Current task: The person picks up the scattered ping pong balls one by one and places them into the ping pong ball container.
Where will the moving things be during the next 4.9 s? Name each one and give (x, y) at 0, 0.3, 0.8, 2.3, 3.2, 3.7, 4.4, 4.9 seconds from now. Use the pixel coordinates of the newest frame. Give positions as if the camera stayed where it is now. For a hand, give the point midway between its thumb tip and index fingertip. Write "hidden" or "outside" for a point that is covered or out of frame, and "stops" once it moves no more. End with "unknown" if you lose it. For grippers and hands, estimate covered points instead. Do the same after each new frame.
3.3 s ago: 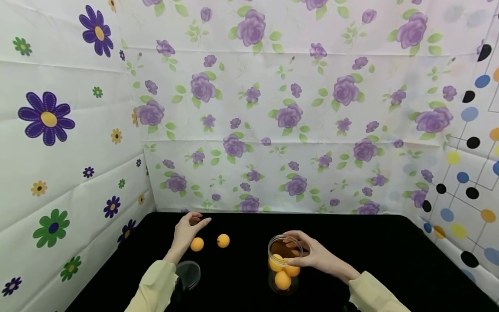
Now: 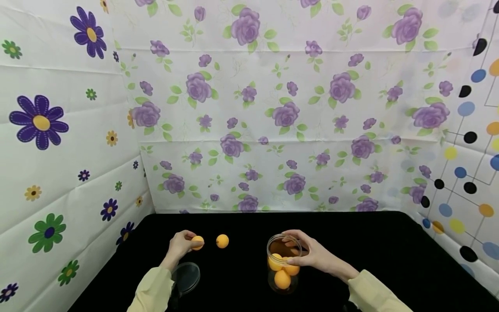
orange ping pong ball: (197, 243) (200, 241) (207, 235) (228, 229) (246, 222) (254, 223) (271, 230) (278, 235)
left hand: (197, 238) (201, 235) (207, 231) (228, 223) (245, 216) (254, 217) (270, 225) (277, 231)

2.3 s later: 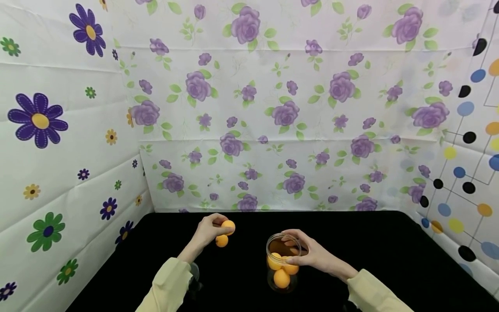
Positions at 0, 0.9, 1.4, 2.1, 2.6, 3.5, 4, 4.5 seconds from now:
orange ping pong ball: (228, 228) (245, 221) (254, 222) (270, 229) (277, 234) (277, 261) stops
left hand: (228, 222) (245, 215) (253, 217) (270, 224) (277, 230) (276, 231) (272, 227) (267, 223)

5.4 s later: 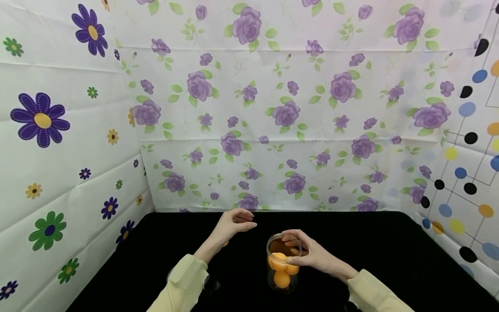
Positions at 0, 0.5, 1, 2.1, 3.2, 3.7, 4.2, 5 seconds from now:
left hand: (251, 217) (241, 217) (233, 219) (224, 222) (218, 228) (219, 230) (220, 233) (222, 235)

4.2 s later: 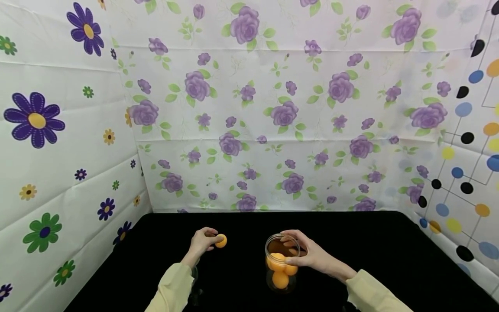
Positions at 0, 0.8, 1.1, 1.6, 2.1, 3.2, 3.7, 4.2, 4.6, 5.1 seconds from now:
orange ping pong ball: (221, 241) (221, 241) (221, 241) (226, 236) (234, 230) (257, 224) (267, 226) (276, 230) (278, 232) (283, 249)
left hand: (218, 233) (220, 236) (220, 236) (224, 231) (233, 226) (255, 218) (264, 220) (272, 224) stops

